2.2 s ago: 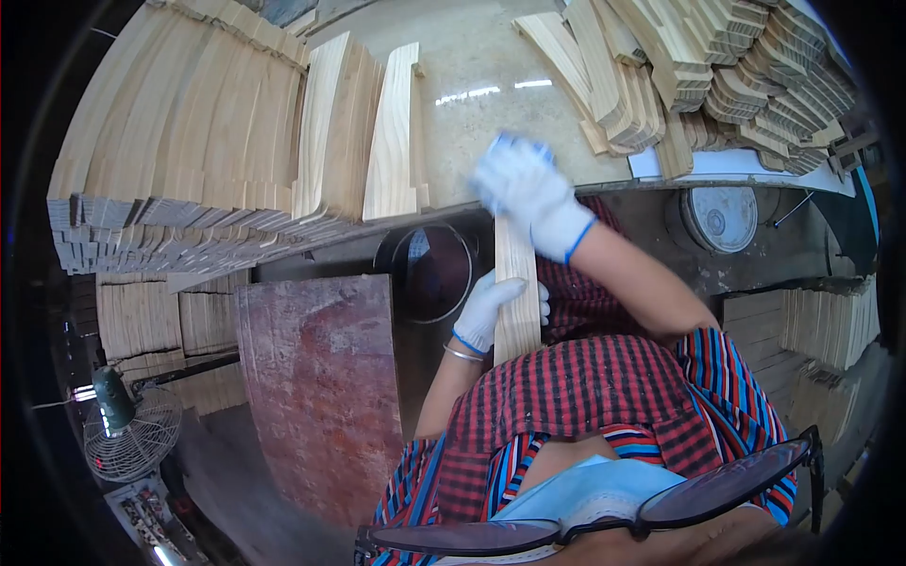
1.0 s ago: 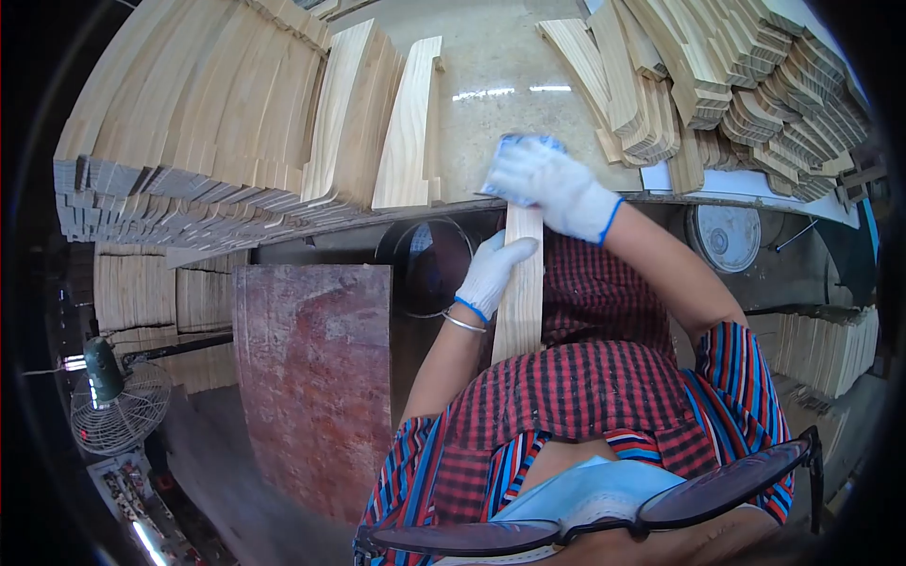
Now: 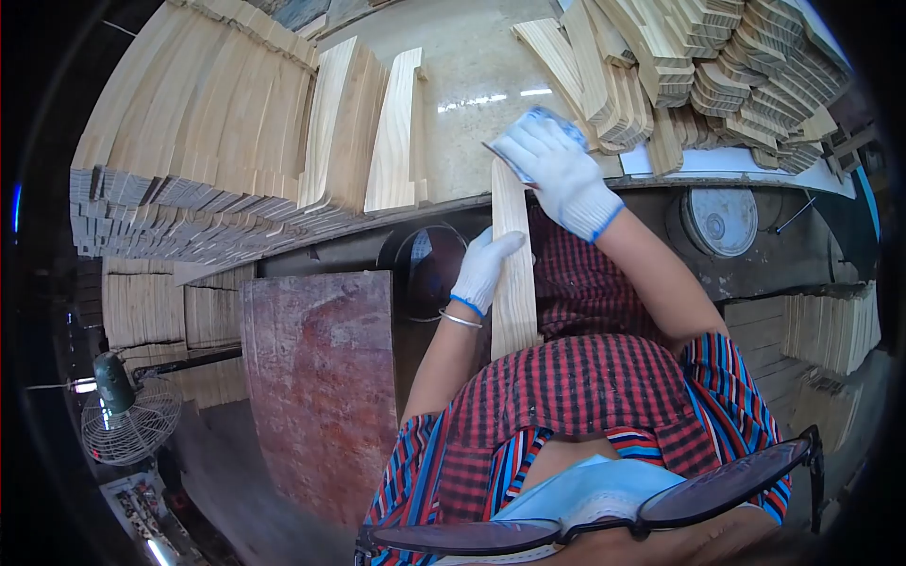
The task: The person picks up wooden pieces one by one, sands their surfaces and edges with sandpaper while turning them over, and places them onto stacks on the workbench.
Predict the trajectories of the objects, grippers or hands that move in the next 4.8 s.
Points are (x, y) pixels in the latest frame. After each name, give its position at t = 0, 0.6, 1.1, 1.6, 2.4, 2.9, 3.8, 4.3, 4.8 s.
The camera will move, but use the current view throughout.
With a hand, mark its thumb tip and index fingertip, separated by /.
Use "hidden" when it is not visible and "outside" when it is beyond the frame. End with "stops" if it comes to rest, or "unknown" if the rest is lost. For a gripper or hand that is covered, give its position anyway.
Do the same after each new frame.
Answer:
notched wooden piece: (512, 259) (516, 262) (496, 246) (514, 262) (518, 268) (516, 265) (520, 258) (500, 252) (486, 267)
folded red sandpaper with blue print: (532, 141) (541, 161) (561, 151) (558, 208) (544, 194) (555, 198) (559, 183) (538, 151) (507, 162)
left hand: (519, 236)/(523, 233) (522, 240)/(526, 235) (490, 221)/(507, 221) (505, 239)/(531, 236) (506, 235)/(527, 240) (508, 240)/(530, 243) (489, 229)/(537, 232) (493, 240)/(527, 253) (469, 238)/(511, 235)
right hand: (528, 174)/(505, 147) (548, 185)/(522, 157) (559, 167)/(549, 139) (559, 224)/(551, 197) (532, 201)/(516, 170) (540, 210)/(520, 182) (544, 204)/(538, 170) (532, 170)/(518, 142) (528, 188)/(484, 157)

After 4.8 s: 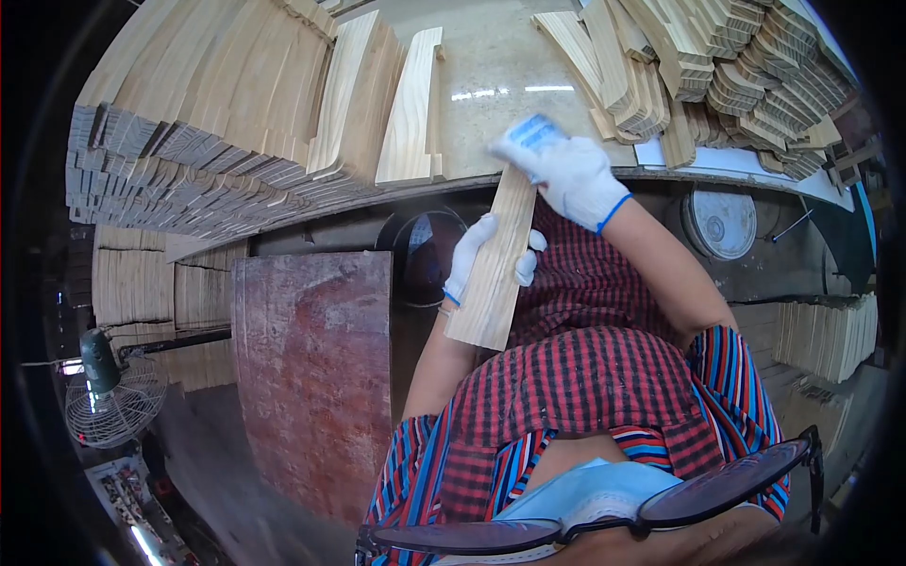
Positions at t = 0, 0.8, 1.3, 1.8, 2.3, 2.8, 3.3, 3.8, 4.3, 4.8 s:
notched wooden piece: (501, 246) (502, 239) (508, 209) (532, 206) (498, 140) (486, 101) (465, 100) stops
folded red sandpaper with blue print: (528, 141) (550, 138) (514, 219) (552, 149) (600, 170) (568, 148) (576, 168) (590, 160) (579, 147) (586, 152)
left hand: (485, 215)/(528, 216) (475, 208)/(523, 210) (468, 184)/(519, 178) (515, 185)/(527, 174) (506, 130)/(498, 113) (493, 76)/(476, 70) (466, 82)/(452, 78) stops
right hand: (547, 170)/(505, 134) (549, 157)/(522, 131) (512, 253)/(472, 225) (546, 179)/(514, 151) (596, 185)/(578, 141) (550, 160)/(545, 128) (556, 186)/(541, 148) (578, 187)/(554, 147) (560, 169)/(537, 134) (572, 178)/(548, 138)

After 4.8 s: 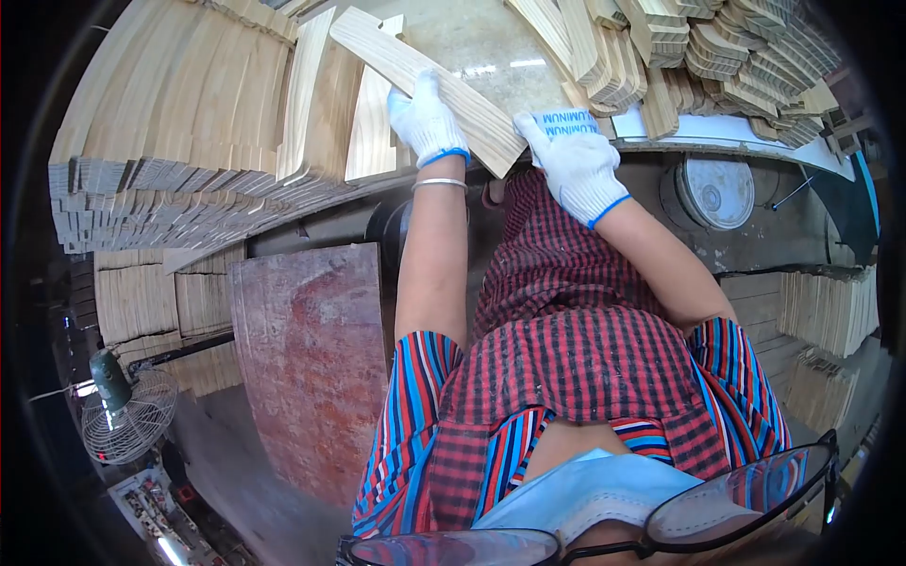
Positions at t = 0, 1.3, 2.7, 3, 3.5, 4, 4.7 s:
notched wooden piece: (429, 85) (439, 67) (401, 80) (394, 97) (396, 103) (398, 102) (396, 91)
folded red sandpaper with blue print: (561, 127) (569, 128) (535, 140) (530, 158) (533, 152) (516, 148) (522, 150)
left hand: (428, 71)/(413, 65) (446, 64)/(435, 54) (447, 94)/(419, 53) (433, 102)/(403, 67) (431, 104)/(386, 73) (432, 105)/(389, 76) (440, 103)/(391, 66)
right hand: (547, 156)/(519, 116) (567, 149)/(548, 112) (530, 166)/(506, 124) (522, 189)/(490, 157) (526, 180)/(489, 153) (514, 178)/(476, 156) (509, 176)/(475, 154)

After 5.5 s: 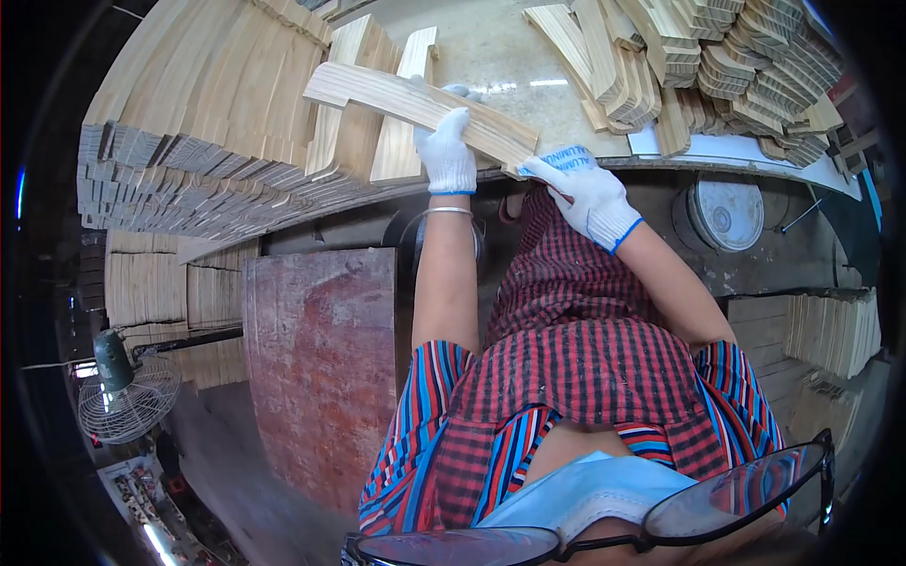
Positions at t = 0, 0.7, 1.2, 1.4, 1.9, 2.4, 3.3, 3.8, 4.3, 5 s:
notched wooden piece: (426, 109) (424, 122) (458, 195) (464, 197) (463, 207) (493, 213) (498, 246) (489, 215) (494, 217) (512, 217)
folded red sandpaper with blue print: (562, 163) (583, 180) (566, 148) (561, 139) (535, 140) (575, 139) (549, 134) (564, 181) (551, 188) (551, 214)
left hand: (463, 114)/(417, 81) (467, 121)/(415, 95) (473, 177)/(449, 172) (468, 179)/(453, 173) (526, 235)/(504, 194) (520, 219)/(491, 163) (520, 207)/(501, 170) (492, 201)/(506, 184) (504, 204)/(504, 184) (529, 212)/(488, 159)
right hand: (550, 186)/(523, 167) (573, 207)/(552, 180) (559, 163)/(559, 138) (555, 150)/(553, 127) (527, 157)/(512, 131) (568, 147)/(571, 119) (553, 156)/(541, 120) (572, 178)/(559, 163) (561, 209)/(549, 178) (550, 208)/(543, 171)

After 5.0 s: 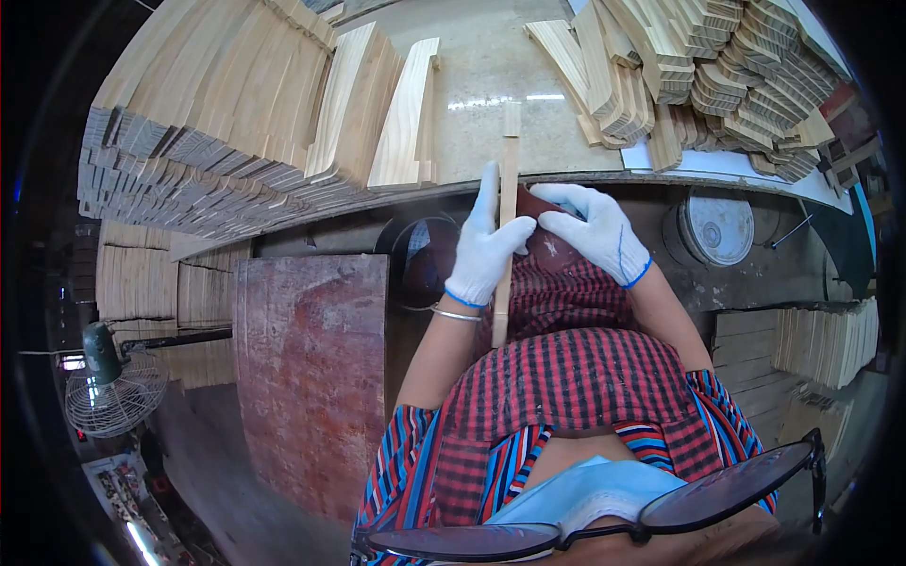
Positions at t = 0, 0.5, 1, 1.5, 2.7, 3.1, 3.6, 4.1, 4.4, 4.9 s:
notched wooden piece: (507, 226) (495, 220) (495, 233) (498, 231) (491, 247) (495, 233) (499, 231) (507, 236) (516, 235) (517, 237)
folded red sandpaper with blue print: (545, 224) (546, 199) (542, 165) (531, 165) (545, 139) (520, 157) (514, 158) (474, 160) (538, 175) (532, 215)
left hand: (524, 221)/(485, 169) (518, 211)/(470, 171) (502, 254)/(473, 193) (501, 254)/(476, 191) (479, 234)/(511, 236) (521, 248)/(456, 200) (517, 246)/(461, 200) (526, 250)/(467, 203) (531, 252)/(478, 202) (532, 251)/(478, 206)
right hand: (544, 218)/(538, 182) (555, 198)/(551, 170) (542, 189)/(529, 159) (524, 185)/(522, 165) (552, 157)/(538, 127) (528, 179)/(512, 151) (518, 176)/(499, 159) (481, 180)/(461, 163) (541, 201)/(508, 176) (534, 243)/(508, 226)

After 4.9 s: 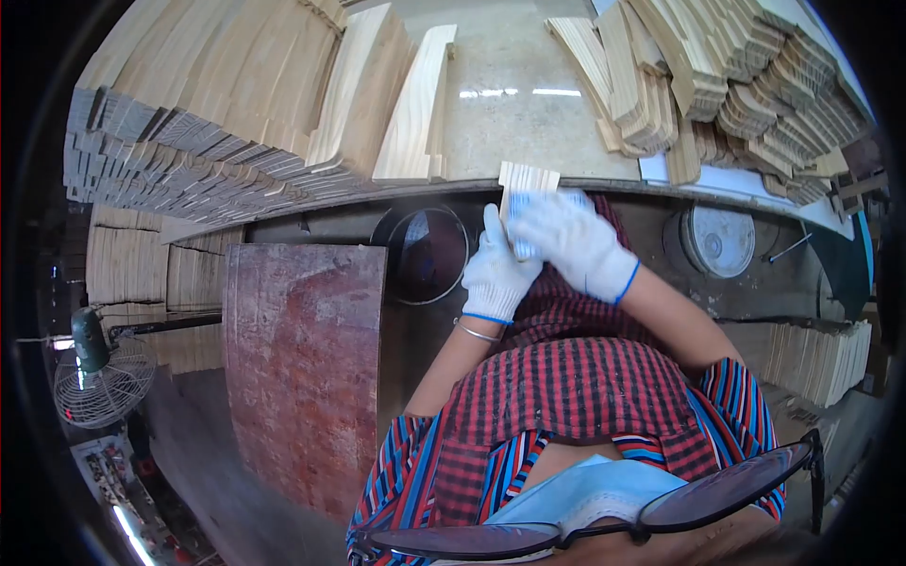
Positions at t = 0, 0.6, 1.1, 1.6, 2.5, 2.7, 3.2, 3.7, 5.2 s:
notched wooden piece: (524, 241) (518, 240) (532, 199) (539, 222) (424, 34) (422, 69) (414, 77) (422, 74) (484, 70)
folded red sandpaper with blue print: (542, 221) (556, 171) (569, 241) (576, 254) (561, 258) (562, 258) (562, 254) (567, 253) (571, 254)
small stack of notched wooden pieces: (416, 109) (416, 109) (416, 109) (416, 109) (416, 109) (416, 109) (416, 109) (441, 113) (527, 96)
left hand: (537, 256)/(485, 206) (536, 256)/(485, 207) (567, 225)/(480, 160) (541, 237)/(475, 182) (433, 61)/(407, 45) (442, 83)/(402, 59) (450, 76)/(403, 84) (457, 72)/(411, 90) (530, 69)/(458, 17)
right hand: (542, 250)/(517, 231) (549, 192)/(534, 163) (570, 249)/(558, 227) (559, 266)/(549, 235) (578, 240)/(561, 236) (578, 241)/(560, 236) (577, 241)/(560, 239) (582, 237)/(565, 236) (588, 236)/(570, 234)

